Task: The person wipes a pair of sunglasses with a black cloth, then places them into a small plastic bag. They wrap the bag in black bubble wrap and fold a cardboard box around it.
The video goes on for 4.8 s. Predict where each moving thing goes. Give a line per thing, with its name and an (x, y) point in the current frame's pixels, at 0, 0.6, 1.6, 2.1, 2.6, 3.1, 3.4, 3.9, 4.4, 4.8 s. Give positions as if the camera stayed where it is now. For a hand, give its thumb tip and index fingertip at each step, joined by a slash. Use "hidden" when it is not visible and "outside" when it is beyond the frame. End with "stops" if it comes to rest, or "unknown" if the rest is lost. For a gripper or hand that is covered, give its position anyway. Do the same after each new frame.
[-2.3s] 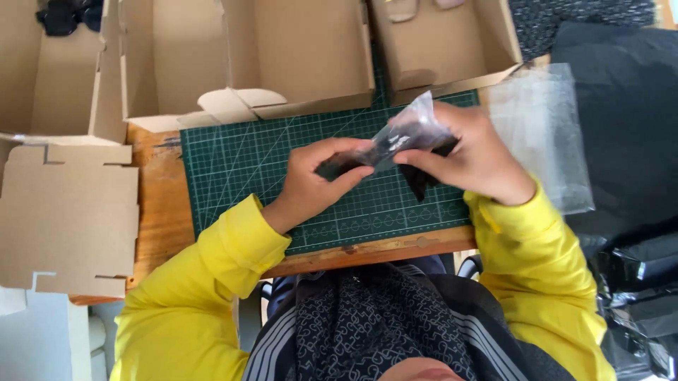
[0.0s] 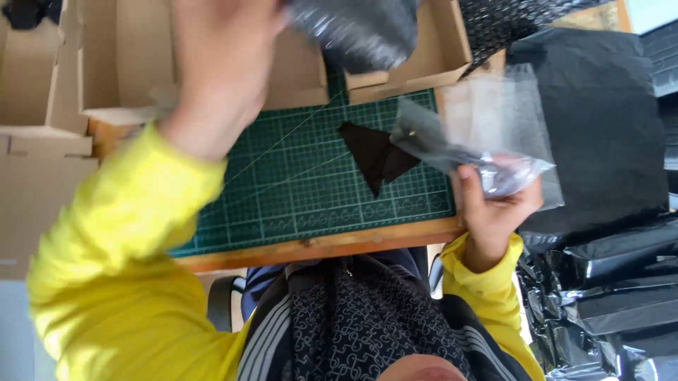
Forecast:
sunglasses in clear plastic bag: (466, 157) (384, 195) (359, 217) (365, 223) (368, 218) hidden hidden hidden hidden hidden
black bubble wrap sheet: hidden (354, 127) (365, 159) (365, 159) (362, 158) (360, 164) (358, 165) (359, 164) (347, 180) (347, 191)
right hand: (460, 166)/(491, 159) (401, 205)/(417, 184) (377, 232)/(377, 209) (377, 248)/(380, 209) (380, 249)/(383, 206) (394, 216)/(396, 200) (393, 204)/(391, 197) (389, 209)/(377, 206) (383, 221)/(387, 209) (383, 215)/(391, 209)

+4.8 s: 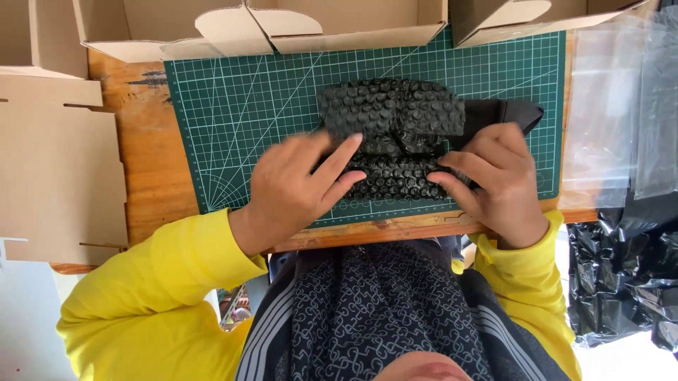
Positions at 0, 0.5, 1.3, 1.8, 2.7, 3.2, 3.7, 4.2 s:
black bubble wrap sheet: (392, 141) (389, 143) (378, 126) (381, 120) (372, 119) (368, 138) stops
left hand: (365, 179)/(360, 146) (366, 185)/(377, 189) (371, 217)/(367, 192) (361, 186)/(356, 149) (367, 201)/(361, 152) (348, 166)/(344, 127) (345, 153)/(332, 104) (336, 131)/(345, 115)
right hand: (431, 171)/(441, 164) (425, 186)/(446, 125) (404, 208)/(396, 178) (417, 181)/(415, 156) (397, 180)/(398, 147) (402, 174)/(403, 137) (397, 142)/(415, 113) (400, 122)/(385, 108)

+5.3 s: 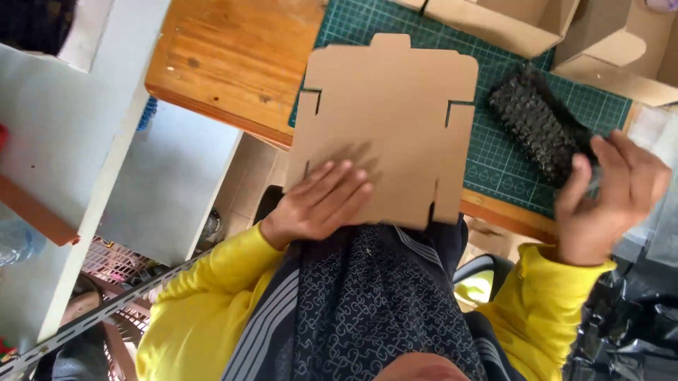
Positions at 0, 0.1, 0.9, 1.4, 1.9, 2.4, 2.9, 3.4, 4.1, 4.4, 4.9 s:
flat cardboard box blank: (383, 132) (386, 123) (421, 123) (418, 119) (419, 118) (416, 118) (419, 120) (423, 120) (421, 120) (419, 120) (402, 111)
small cardboard cutout piece: hidden hidden hidden hidden hidden hidden (406, 171) (460, 173) (541, 176) stops
left hand: (366, 195)/(367, 190) (389, 213)/(388, 182) (352, 169)/(361, 158) (363, 154)/(352, 151) (363, 152)/(368, 155) (363, 146)/(378, 138) (367, 152)/(378, 149) (392, 181)/(388, 143) (365, 198)/(353, 125) (327, 187)/(334, 158) (370, 224)/(379, 172)
right hand: (570, 158)/(583, 145) (523, 192)/(544, 170) (424, 209)/(434, 183) (446, 170)/(447, 165) (451, 168)/(440, 159) (434, 161)/(428, 164) (411, 174)/(410, 171) (554, 171)/(559, 178) (412, 184)/(426, 156) (411, 185)/(415, 175) (397, 197)/(390, 186)

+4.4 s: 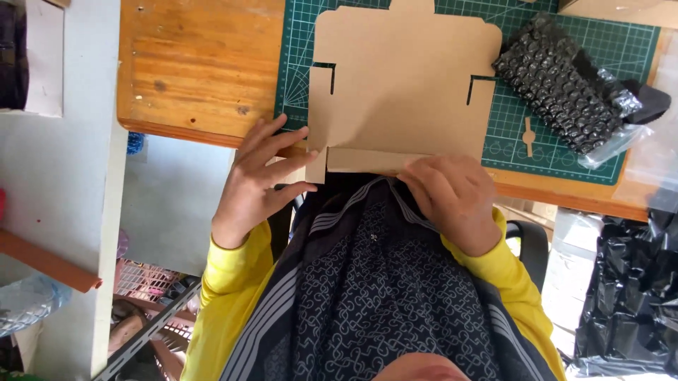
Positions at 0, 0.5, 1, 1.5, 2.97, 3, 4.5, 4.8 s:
flat cardboard box blank: (403, 93) (379, 92) (394, 134) (426, 98) (419, 104) (419, 105) (416, 114) (422, 108)
left hand: (317, 185)/(317, 155) (366, 218)/(364, 165) (339, 199)/(349, 199) (369, 166)/(389, 152) (356, 178)/(363, 177) (356, 177)/(363, 175) (379, 181)/(377, 163) (365, 118)/(356, 81)
right hand: (403, 170)/(405, 159) (387, 189)/(379, 178) (472, 175)/(454, 170) (437, 173)/(427, 173) (457, 190)/(457, 172) (456, 187)/(457, 172) (422, 201)/(425, 179) (427, 220)/(424, 175)

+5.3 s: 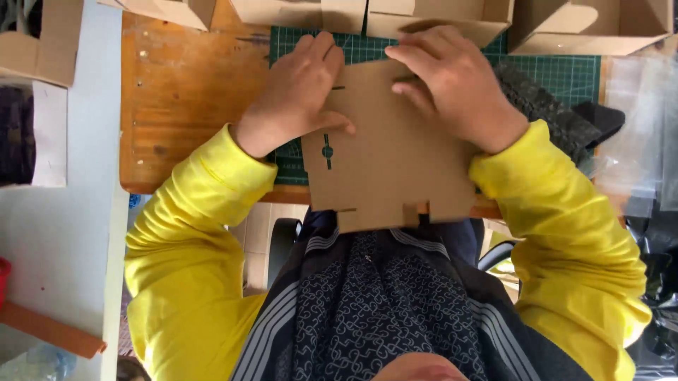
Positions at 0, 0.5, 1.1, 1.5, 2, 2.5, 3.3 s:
flat cardboard box blank: (390, 148) (386, 143) (381, 134) (381, 142) (385, 143) (392, 144) (391, 150)
left hand: (353, 138)/(333, 77) (365, 115)/(375, 45) (353, 104)/(348, 53) (354, 98)/(343, 67) (366, 133)/(355, 85) (368, 122)/(368, 60) (378, 122)/(371, 77)
right hand: (393, 85)/(392, 52) (409, 75)/(401, 48) (407, 91)/(435, 52) (413, 84)/(437, 87) (394, 104)/(420, 103) (411, 95)/(419, 90) (405, 100)/(415, 86)

